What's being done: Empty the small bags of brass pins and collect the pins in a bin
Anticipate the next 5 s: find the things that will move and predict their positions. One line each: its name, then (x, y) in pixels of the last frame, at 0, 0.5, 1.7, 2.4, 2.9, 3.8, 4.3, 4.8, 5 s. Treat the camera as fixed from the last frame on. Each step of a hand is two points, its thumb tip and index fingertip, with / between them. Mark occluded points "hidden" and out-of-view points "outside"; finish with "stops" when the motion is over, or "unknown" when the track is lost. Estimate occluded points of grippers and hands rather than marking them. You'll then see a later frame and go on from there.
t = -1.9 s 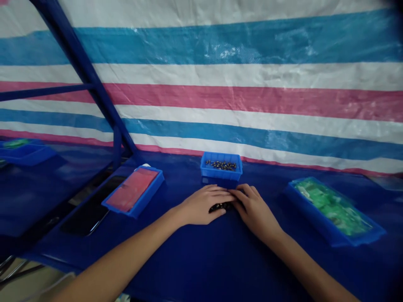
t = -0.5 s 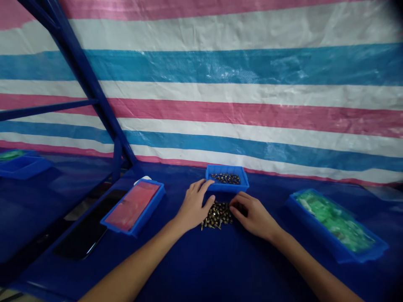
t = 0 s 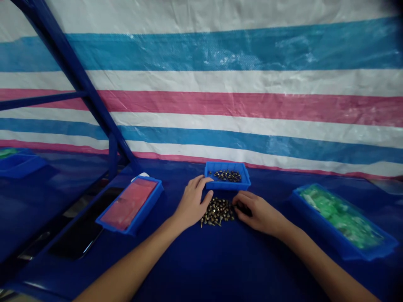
right hand: (239, 209)/(234, 208) (248, 187)/(248, 179) (236, 202)/(231, 195) (244, 192)/(239, 186) (232, 202)/(227, 196) (232, 205)/(223, 198) (245, 194)/(241, 190) (238, 199)/(233, 192) (228, 213)/(230, 205)

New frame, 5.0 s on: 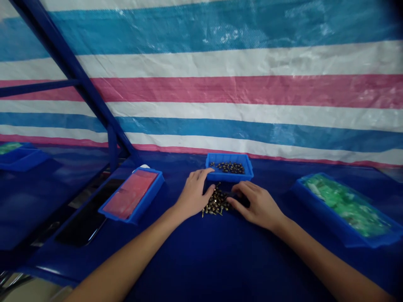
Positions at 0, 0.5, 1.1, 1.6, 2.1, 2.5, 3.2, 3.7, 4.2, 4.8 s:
right hand: (229, 202)/(231, 196) (234, 201)/(236, 199) (251, 176)/(247, 170) (234, 195)/(224, 189) (245, 129)/(256, 104) (238, 130)/(242, 112) (237, 196)/(230, 185) (246, 189)/(240, 183) (242, 186)/(240, 174) (233, 203)/(234, 203)

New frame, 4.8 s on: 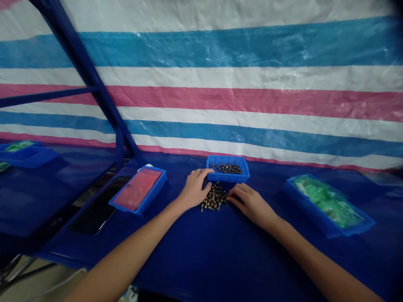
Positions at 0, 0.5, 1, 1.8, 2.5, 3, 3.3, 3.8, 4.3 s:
brass pin: hidden hidden hidden hidden hidden (226, 188) (242, 173) hidden hidden
right hand: (229, 199)/(230, 199) (241, 183)/(238, 177) (230, 196)/(228, 194) (243, 175)/(244, 168) (227, 195)/(226, 196) (232, 192)/(226, 187) (243, 180)/(240, 173) (223, 209)/(226, 204) (232, 196)/(229, 191)

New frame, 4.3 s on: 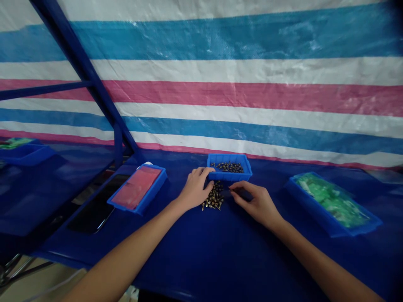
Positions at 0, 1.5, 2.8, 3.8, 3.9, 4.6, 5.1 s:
right hand: (234, 194)/(230, 190) (228, 197)/(225, 194) (227, 195)/(224, 194) (226, 192)/(221, 188) (226, 190)/(224, 190) (232, 187)/(230, 185) (232, 188)/(230, 185)

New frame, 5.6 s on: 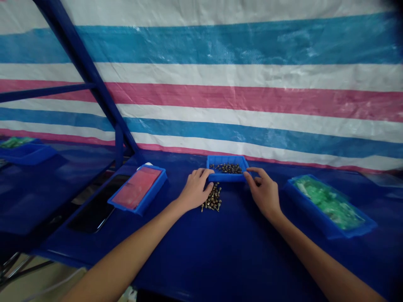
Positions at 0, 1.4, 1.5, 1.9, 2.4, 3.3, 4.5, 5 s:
right hand: (247, 175)/(248, 171) (243, 181)/(243, 176) (244, 179)/(247, 173) (224, 204)/(218, 199) (229, 198)/(225, 194) (234, 192)/(229, 184) (247, 179)/(247, 172) (224, 199)/(215, 193)

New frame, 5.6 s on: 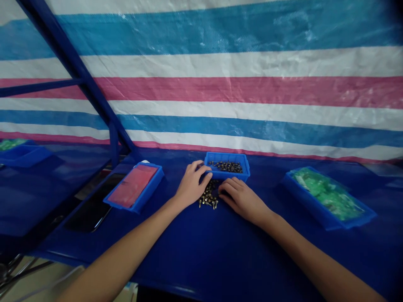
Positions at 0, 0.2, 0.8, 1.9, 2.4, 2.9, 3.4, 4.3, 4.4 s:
brass pin: hidden hidden hidden hidden hidden (221, 194) (242, 169) hidden hidden
right hand: (222, 195)/(219, 194) (225, 193)/(223, 192) (232, 187)/(230, 184) (220, 195)/(213, 188) (222, 196)/(220, 196) (226, 195)/(222, 194) (245, 175)/(242, 169) (220, 190)/(218, 184) (218, 191)/(217, 182)

